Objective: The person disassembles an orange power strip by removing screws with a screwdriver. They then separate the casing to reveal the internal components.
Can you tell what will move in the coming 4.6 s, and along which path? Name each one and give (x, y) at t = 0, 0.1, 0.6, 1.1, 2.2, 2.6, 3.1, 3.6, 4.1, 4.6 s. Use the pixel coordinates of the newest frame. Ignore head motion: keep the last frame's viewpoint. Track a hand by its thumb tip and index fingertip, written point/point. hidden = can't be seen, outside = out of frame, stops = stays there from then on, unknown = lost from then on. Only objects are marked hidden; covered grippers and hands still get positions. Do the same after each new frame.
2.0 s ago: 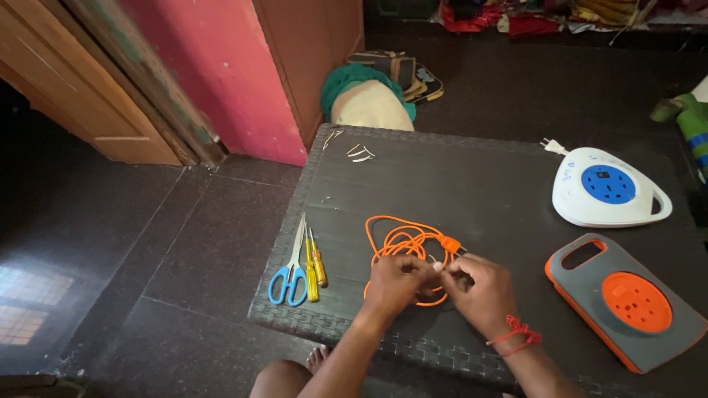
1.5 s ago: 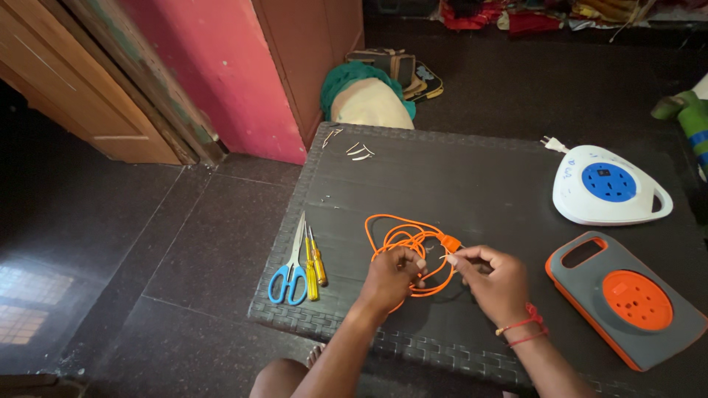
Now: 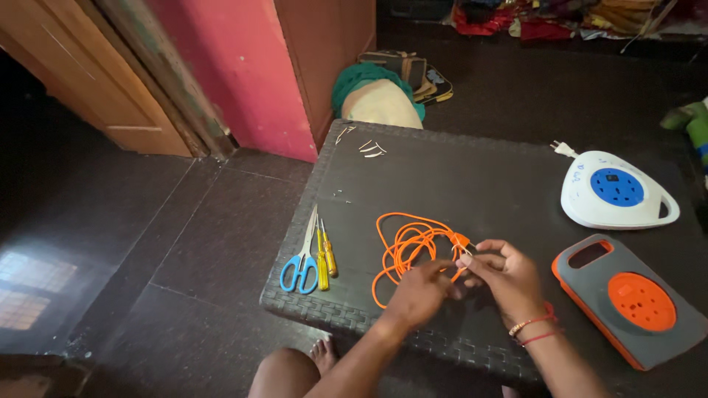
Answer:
orange power cord with plug: (415, 250) (414, 250) (422, 253) (461, 259) (518, 251) stops
orange and grey power strip: (632, 301) (632, 301) (631, 298) (630, 261) (419, 261) (413, 280) (423, 292) (443, 313) (444, 314) (444, 307)
larger yellow screwdriver: (322, 260) (322, 260) (322, 260) (322, 260) (322, 260) (322, 260) (322, 260) (322, 260) (314, 242) (334, 249)
left hand: (444, 282)/(451, 267) (447, 282)/(450, 278) (422, 290)/(416, 246) (461, 298)/(444, 255) (407, 251)/(406, 254) (401, 284)/(385, 284) (389, 275)/(365, 281) (340, 268)/(314, 253) (344, 269)/(317, 249) (339, 266)/(323, 257)
right hand: (467, 257)/(473, 246) (472, 257)/(476, 250) (569, 313)/(616, 266) (610, 278)/(651, 260) (469, 257)/(451, 264) (533, 267)/(529, 252) (422, 280)/(428, 272) (441, 293)/(445, 274) (447, 290)/(443, 265) (445, 293)/(444, 274)

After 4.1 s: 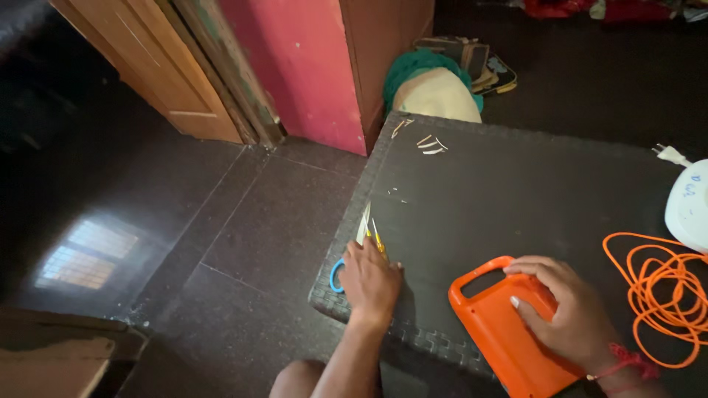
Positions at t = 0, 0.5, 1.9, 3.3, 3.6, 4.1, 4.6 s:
orange and grey power strip: (515, 329) (507, 316) (602, 330) (576, 326) (570, 327) (563, 334) (559, 334)
larger yellow screwdriver: (368, 235) (388, 245) (561, 279) (569, 281) (569, 294) (569, 288) (574, 281)
left hand: (397, 266)/(370, 243) (392, 261)/(376, 251) (513, 279)/(494, 267) (504, 314)/(497, 297) (486, 301)/(485, 275) (498, 304)/(500, 299) (502, 302)/(500, 295)
right hand: (516, 301)/(513, 273) (507, 301)/(508, 280) (563, 292)/(553, 273) (591, 255)/(576, 271) (586, 261)/(574, 278) (598, 262)/(575, 275) (562, 280)/(564, 260)

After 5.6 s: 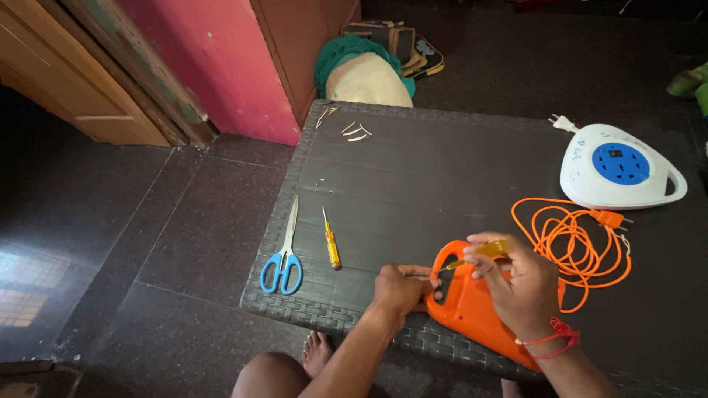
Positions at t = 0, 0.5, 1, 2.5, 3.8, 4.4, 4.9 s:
larger yellow screwdriver: (478, 255) (468, 252) (470, 252) (459, 260) (445, 258) (453, 250) (451, 255)
left hand: (438, 282)/(436, 275) (436, 283)/(434, 275) (436, 282)/(435, 274) (436, 293)/(430, 286) (431, 288)/(420, 274) stops
right hand: (470, 257)/(472, 240) (457, 252)/(458, 234) (463, 251)/(466, 211) (477, 250)/(458, 235) (457, 241)/(447, 224) (471, 239)/(452, 219) (454, 243)/(450, 224)

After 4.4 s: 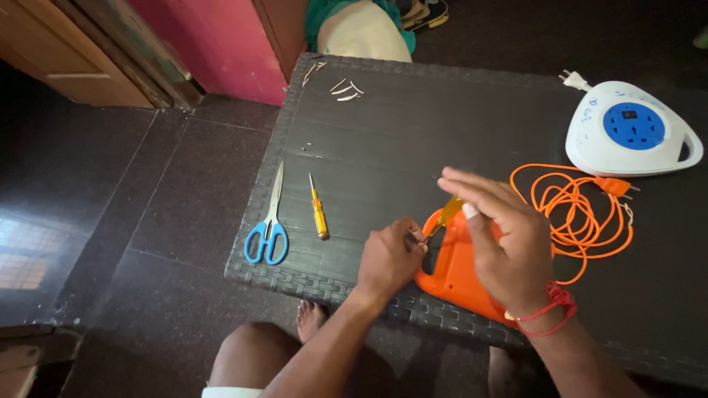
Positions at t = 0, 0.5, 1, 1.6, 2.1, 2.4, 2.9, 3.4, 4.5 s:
orange and grey power strip: (473, 263) (475, 267) (475, 265) (474, 264) (478, 261) (479, 264) (488, 266) (489, 265) (468, 258)
larger yellow screwdriver: (446, 216) (444, 221) (443, 224) (452, 211) (459, 209) (459, 209) (492, 206) (502, 208) (447, 198)
left hand: (423, 242)/(418, 236) (426, 249)/(418, 236) (428, 244)/(419, 238) (427, 243)/(420, 239) (428, 238)/(420, 232) (433, 250)/(421, 235) (409, 234)/(418, 234) (424, 236)/(424, 229) (326, 175)/(327, 173)
right hand: (467, 203)/(446, 182) (448, 208)/(445, 186) (454, 208)/(445, 191) (462, 201)/(457, 170) (474, 199)/(463, 170) (470, 203)/(464, 168) (514, 182)/(505, 151) (528, 178)/(530, 160) (484, 179)/(486, 186)

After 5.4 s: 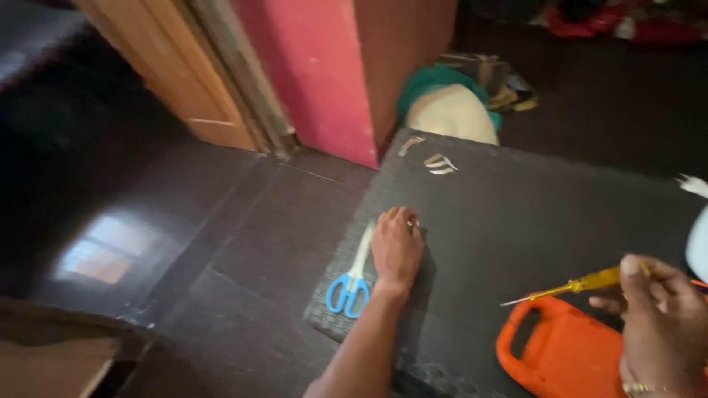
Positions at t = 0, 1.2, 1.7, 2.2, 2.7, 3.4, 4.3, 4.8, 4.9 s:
orange and grey power strip: (566, 354) (575, 346) (562, 338) (552, 335) (534, 315) (512, 298) (523, 302) stops
larger yellow screwdriver: (577, 285) (634, 345) (622, 342) (618, 343) (609, 330) (611, 344) (623, 345) (619, 344) (612, 346)
left hand: (414, 224)/(414, 216) (521, 280)/(537, 268) (514, 277)/(530, 266) (510, 273)/(526, 263) (488, 259)/(501, 251) (468, 245)/(476, 239) (473, 249)/(483, 237) stops
right hand: (629, 263)/(626, 267) (626, 278)/(599, 280) (606, 273)/(581, 278) (593, 271)/(570, 280) (593, 271)/(574, 276) (579, 289)/(567, 293) (595, 296)/(580, 296) (590, 286)/(576, 307) (591, 286)/(575, 305)

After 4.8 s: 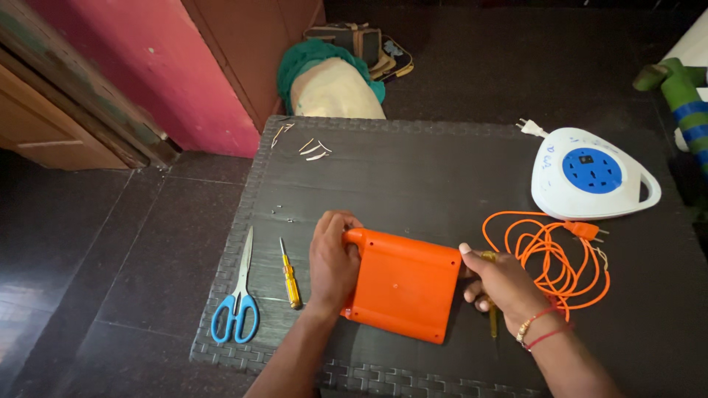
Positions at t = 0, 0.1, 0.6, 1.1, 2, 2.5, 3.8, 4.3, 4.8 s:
orange and grey power strip: (398, 284) (396, 288) (386, 293) (382, 294) (393, 274) (408, 264) (407, 243) stops
larger yellow screwdriver: (492, 298) (486, 302) (482, 312) (482, 300) (463, 286) (475, 283) (489, 260) (440, 278) (425, 292)
left hand: (349, 243)/(355, 229) (347, 242)/(354, 227) (353, 238)/(356, 228) (349, 238)/(356, 226) (345, 236)/(347, 220) (332, 249)/(313, 227) (392, 271)/(379, 249) (399, 272)/(386, 250) (402, 264)/(389, 247)
right hand: (463, 250)/(455, 272) (462, 250)/(454, 271) (453, 268)/(432, 270) (443, 267)/(435, 265) (426, 290)/(444, 302) (449, 282)/(464, 307) (484, 239)/(479, 233) (443, 270)/(431, 257) (407, 294)/(406, 272)

